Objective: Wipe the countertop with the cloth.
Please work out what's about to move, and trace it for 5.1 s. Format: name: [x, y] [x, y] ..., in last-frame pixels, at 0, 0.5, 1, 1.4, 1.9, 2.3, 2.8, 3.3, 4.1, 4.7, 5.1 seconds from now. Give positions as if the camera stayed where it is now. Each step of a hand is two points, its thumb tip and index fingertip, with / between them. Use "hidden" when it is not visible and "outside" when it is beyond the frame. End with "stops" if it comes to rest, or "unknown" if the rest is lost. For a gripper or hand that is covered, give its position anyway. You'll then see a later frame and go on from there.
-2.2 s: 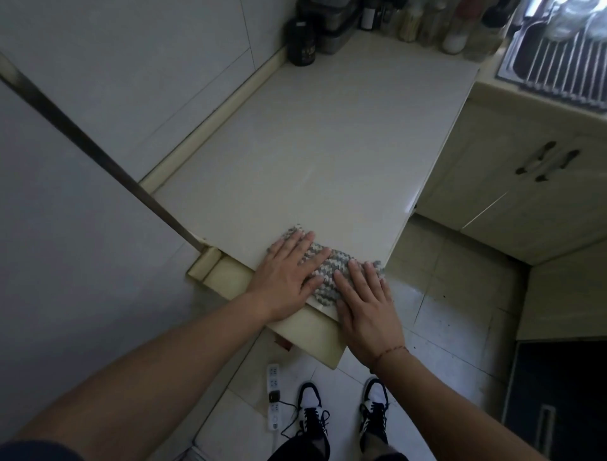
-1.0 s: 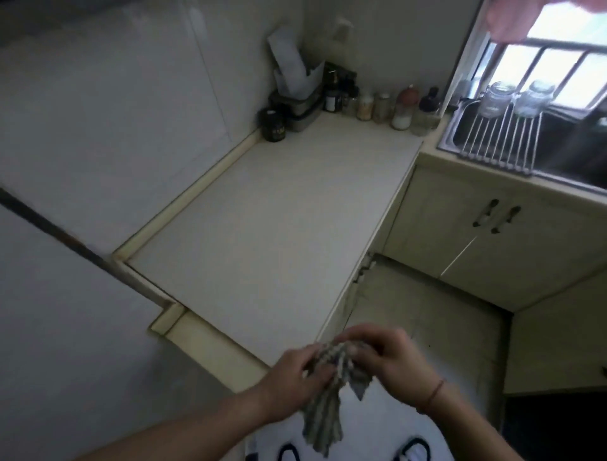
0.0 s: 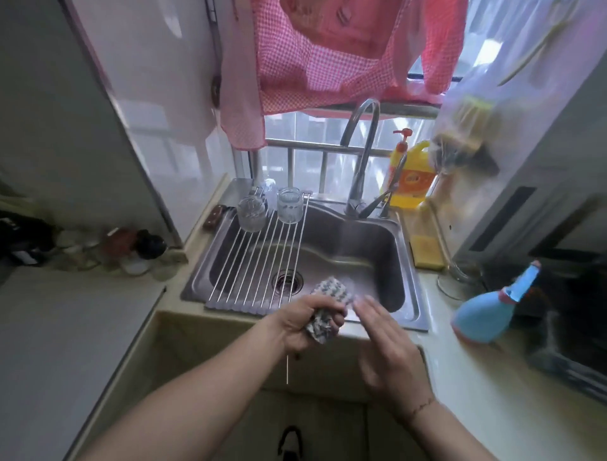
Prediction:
gray and white striped cloth: [327, 309] [342, 251] [341, 244] [341, 239] [343, 240] [345, 241] [347, 242] [272, 252] outside outside outside
left hand: [345, 311]/[346, 308] [358, 267]/[348, 255] [349, 251]/[355, 237] [340, 248]/[335, 251] [345, 260]/[339, 242] [334, 244]/[336, 245] [342, 240]/[342, 237] [268, 246]/[265, 247] outside unknown
right hand: [368, 344]/[354, 301] [349, 246]/[348, 239] [350, 260]/[350, 255] [349, 259]/[349, 233] [346, 247]/[350, 242] [353, 250]/[345, 247] [350, 255]/[349, 253] [279, 244]/[277, 241] outside outside outside

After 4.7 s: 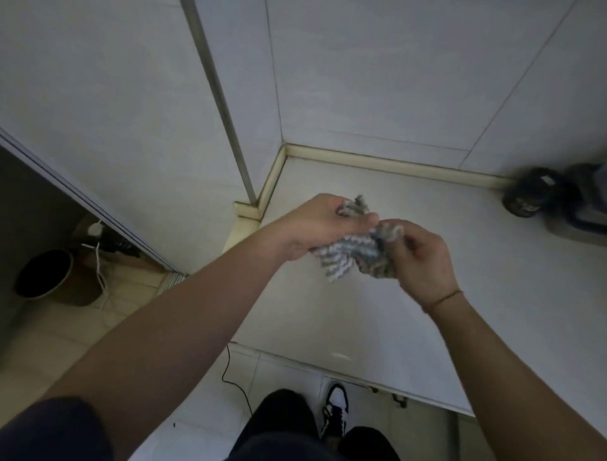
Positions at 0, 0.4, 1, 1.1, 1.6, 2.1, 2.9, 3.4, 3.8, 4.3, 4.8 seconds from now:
gray and white striped cloth: [358, 245] [361, 245] [282, 324] [282, 329] [287, 308] [309, 314] outside [512, 368] [328, 313] [273, 292] [273, 316]
left hand: [379, 221]/[366, 229] [290, 236]/[286, 234] [219, 333]/[229, 329] [225, 317]/[236, 310] [248, 320]/[259, 296] [303, 315]/[296, 286] outside [502, 369]/[499, 329] [318, 311]/[315, 280] [254, 305]/[249, 291] [251, 324]/[254, 321]
right hand: [381, 227]/[376, 231] [442, 209]/[424, 218] [361, 360]/[343, 348] [360, 353]/[346, 345] [270, 320]/[276, 294] [307, 329]/[309, 299] outside [501, 388]/[506, 350] [318, 326]/[325, 297] [286, 283]/[289, 275] [285, 317]/[291, 298]

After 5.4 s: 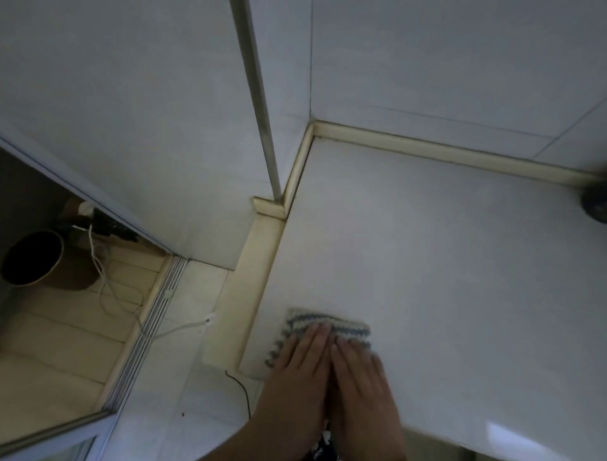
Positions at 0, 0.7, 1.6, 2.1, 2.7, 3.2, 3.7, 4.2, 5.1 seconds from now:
gray and white striped cloth: [324, 337] [348, 164] [330, 357] [399, 298] [427, 179] [448, 322] [485, 340] [513, 197] [565, 438]
left hand: [329, 391]/[329, 351] [350, 174]/[352, 151] [327, 379]/[316, 338] [387, 307]/[379, 275] [422, 184]/[415, 162] [443, 334]/[432, 288] [488, 361]/[471, 313] [511, 207]/[503, 178] outside/[540, 409]
right hand: [338, 386]/[336, 348] [351, 178]/[357, 158] [340, 400]/[340, 346] [421, 316]/[416, 278] [435, 186]/[437, 163] [470, 346]/[463, 302] [503, 364]/[491, 338] [526, 208]/[527, 184] outside/[564, 442]

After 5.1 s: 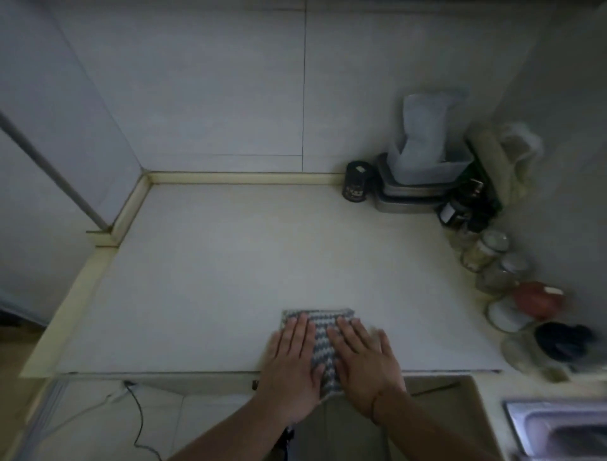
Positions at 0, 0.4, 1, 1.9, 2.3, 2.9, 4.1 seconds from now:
gray and white striped cloth: [322, 344] [358, 266] [365, 238] [410, 266] [414, 229] [445, 325] [112, 312]
left hand: [321, 364]/[308, 330] [358, 273]/[348, 248] [364, 245]/[355, 222] [411, 272]/[400, 248] [415, 242]/[408, 217] [446, 336]/[434, 300] [99, 327]/[110, 299]
right hand: [337, 369]/[334, 353] [372, 269]/[366, 250] [373, 247]/[375, 228] [411, 273]/[418, 252] [412, 237]/[421, 225] [452, 334]/[457, 309] [100, 328]/[131, 294]

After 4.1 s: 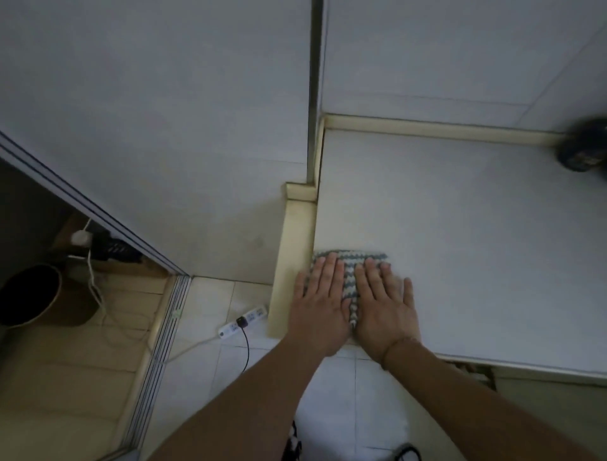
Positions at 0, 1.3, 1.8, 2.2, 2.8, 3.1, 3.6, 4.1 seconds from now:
gray and white striped cloth: [350, 280] [356, 150] [353, 278] [414, 302] [441, 156] [444, 164] [496, 313] [538, 253]
left hand: [346, 296]/[336, 264] [353, 158]/[341, 137] [352, 295]/[333, 261] [421, 324]/[395, 290] [441, 163]/[428, 142] [444, 173]/[430, 150] [500, 337]/[473, 295] [541, 283]/[507, 258]
right hand: [350, 298]/[361, 262] [361, 160]/[361, 140] [358, 298]/[358, 261] [425, 325]/[420, 306] [447, 164]/[445, 145] [449, 173]/[448, 153] [505, 334]/[506, 294] [559, 263]/[545, 236]

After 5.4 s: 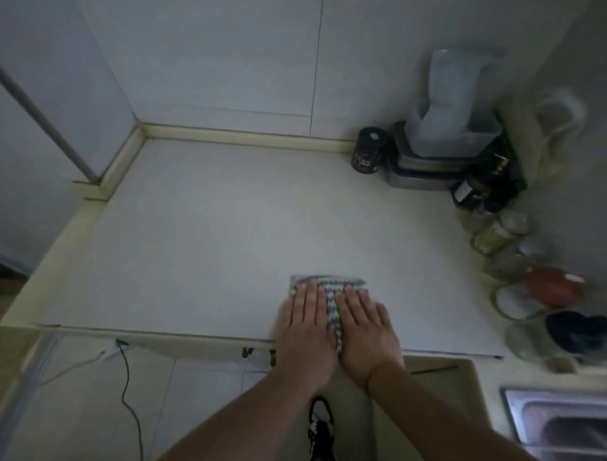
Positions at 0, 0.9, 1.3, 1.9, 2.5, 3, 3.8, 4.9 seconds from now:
gray and white striped cloth: [331, 304] [389, 202] [425, 210] [369, 308] [106, 275] [71, 291] [72, 232] [53, 357]
left hand: [335, 325]/[322, 282] [392, 210]/[379, 188] [427, 223]/[416, 196] [363, 339]/[360, 293] [101, 308]/[93, 272] [58, 287]/[67, 280] [46, 243]/[65, 238] [56, 339]/[43, 340]
right hand: [339, 327]/[343, 286] [392, 213]/[396, 195] [431, 222]/[437, 205] [382, 331]/[386, 303] [116, 287]/[132, 261] [81, 284]/[95, 286] [79, 249]/[81, 239] [88, 352]/[96, 347]

